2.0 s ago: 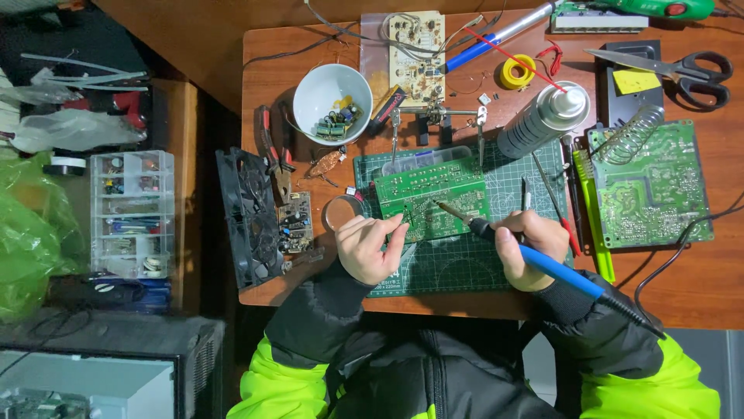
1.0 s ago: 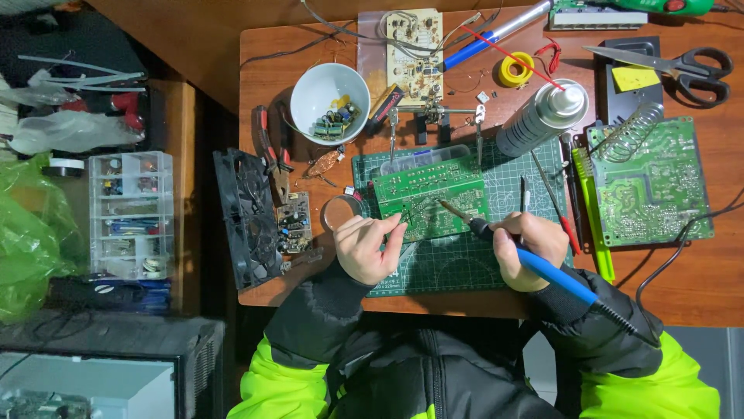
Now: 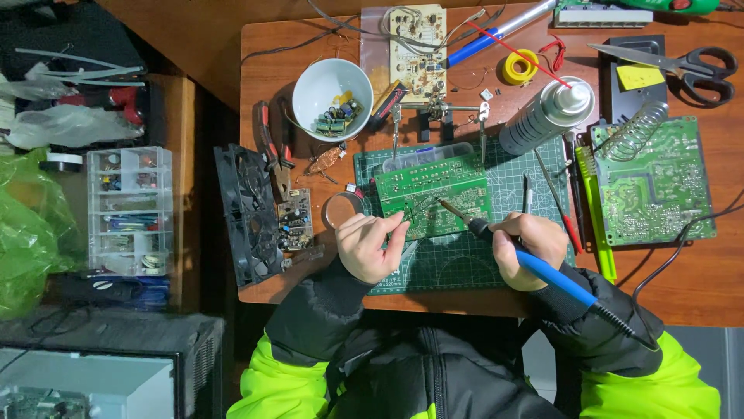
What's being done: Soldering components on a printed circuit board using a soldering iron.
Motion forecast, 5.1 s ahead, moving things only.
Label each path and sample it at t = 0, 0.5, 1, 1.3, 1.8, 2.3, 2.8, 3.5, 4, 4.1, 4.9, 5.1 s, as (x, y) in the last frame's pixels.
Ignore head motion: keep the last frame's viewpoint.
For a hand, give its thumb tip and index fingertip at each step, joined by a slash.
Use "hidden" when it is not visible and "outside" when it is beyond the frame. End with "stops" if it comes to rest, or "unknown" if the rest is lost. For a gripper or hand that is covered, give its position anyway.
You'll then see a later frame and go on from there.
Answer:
blue-handled soldering iron: (531, 263) (530, 266) (529, 267) (529, 270) (530, 269) (534, 266) (535, 265) (557, 269) stops
thin metal tweezers: (409, 209) (409, 210) (409, 210) (409, 211) (409, 210) (409, 210) (409, 210) (424, 223) (432, 239) stops
left hand: (406, 220)/(403, 214) (406, 220)/(403, 214) (405, 220)/(403, 214) (407, 221)/(404, 215) (406, 220)/(403, 214) (406, 221)/(403, 215) (405, 221)/(403, 214) (422, 230)/(423, 227) (429, 250)/(423, 255) (428, 249)/(419, 256) stops
right hand: (498, 226)/(498, 242) (498, 226)/(501, 245) (498, 230)/(500, 246) (498, 233)/(500, 248) (501, 232)/(505, 250) (506, 228)/(508, 245) (507, 225)/(507, 243) (534, 235)/(525, 237) (532, 243)/(518, 243) (530, 243)/(518, 245) (528, 239)/(515, 241) (527, 237)/(515, 240)

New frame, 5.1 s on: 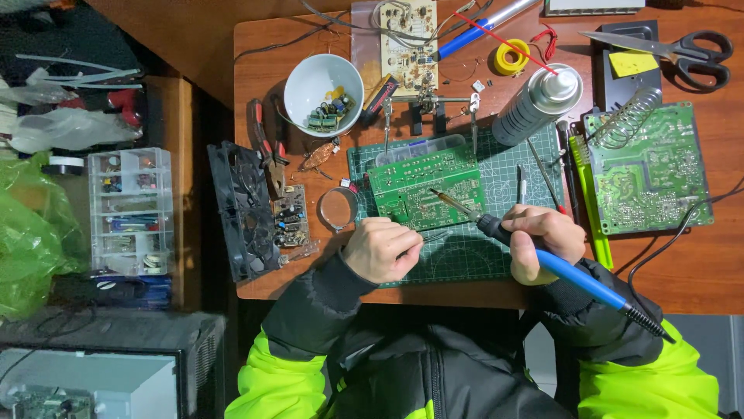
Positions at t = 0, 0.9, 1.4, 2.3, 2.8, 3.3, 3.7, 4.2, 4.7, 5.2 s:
blue-handled soldering iron: (545, 258) (548, 259) (549, 259) (547, 245) (540, 245) stops
thin metal tweezers: (424, 230) (425, 230) (426, 231) (402, 195) stops
left hand: (421, 241)/(410, 252) (421, 239)/(412, 249) (420, 238)/(416, 249) (395, 200)/(398, 204) (396, 201)/(400, 204) (396, 201)/(401, 203) (397, 201)/(401, 204) (395, 196)/(400, 197) (398, 201)/(406, 199) (398, 202)/(405, 200)
right hand: (518, 227)/(506, 231) (521, 226)/(510, 229) (521, 226)/(511, 230) (516, 208)/(508, 213) (505, 206)/(505, 224) stops

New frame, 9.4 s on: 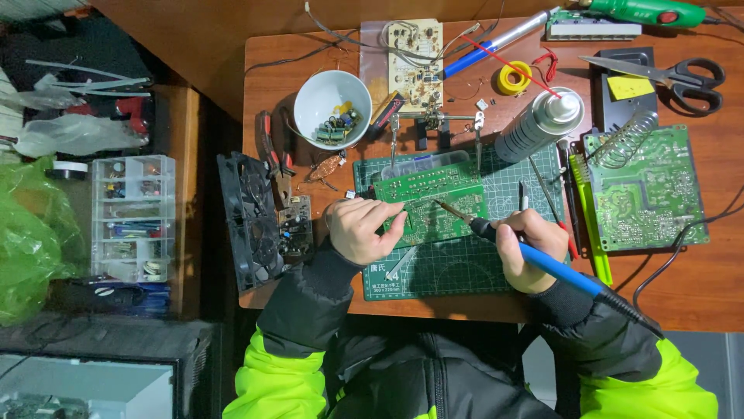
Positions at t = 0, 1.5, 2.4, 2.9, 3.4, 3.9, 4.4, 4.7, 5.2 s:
blue-handled soldering iron: (538, 258) (544, 260) (544, 262) (548, 263) (545, 264) (538, 265) (554, 277) stops
thin metal tweezers: (409, 203) (408, 202) (409, 202) (407, 201) (403, 202) (401, 204) (410, 223) (433, 232) (465, 244)
left hand: (405, 214)/(404, 211) (403, 213)/(403, 209) (404, 211)/(404, 209) (403, 211)/(402, 208) (399, 209)/(398, 204) (396, 209)/(393, 208) (405, 222)/(400, 218) (440, 254)/(445, 247) (450, 254)/(451, 251)
right hand: (505, 221)/(497, 233) (509, 221)/(502, 234) (510, 222)/(511, 244) (515, 220)/(514, 242) (514, 222)/(512, 242) (507, 225)/(508, 246) (530, 242)/(522, 247) (535, 251)/(524, 250) (533, 250)/(519, 250)

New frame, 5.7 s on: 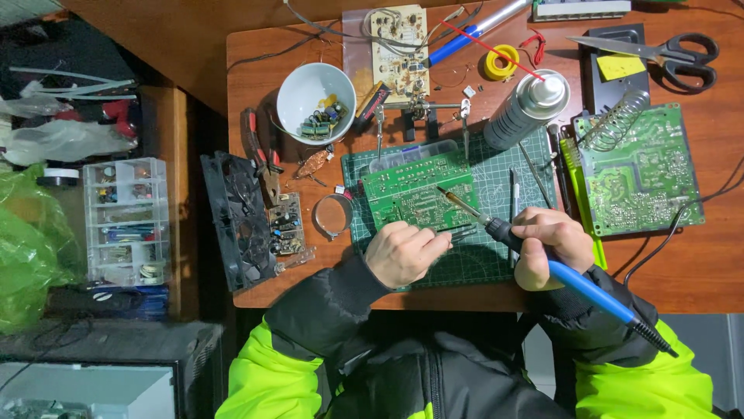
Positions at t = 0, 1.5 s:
blue-handled soldering iron: (549, 265) (559, 252)
thin metal tweezers: (456, 234) (413, 204)
left hand: (439, 244)/(448, 237) (409, 213)/(401, 213)
right hand: (526, 234)/(514, 234) (546, 226)/(537, 221)

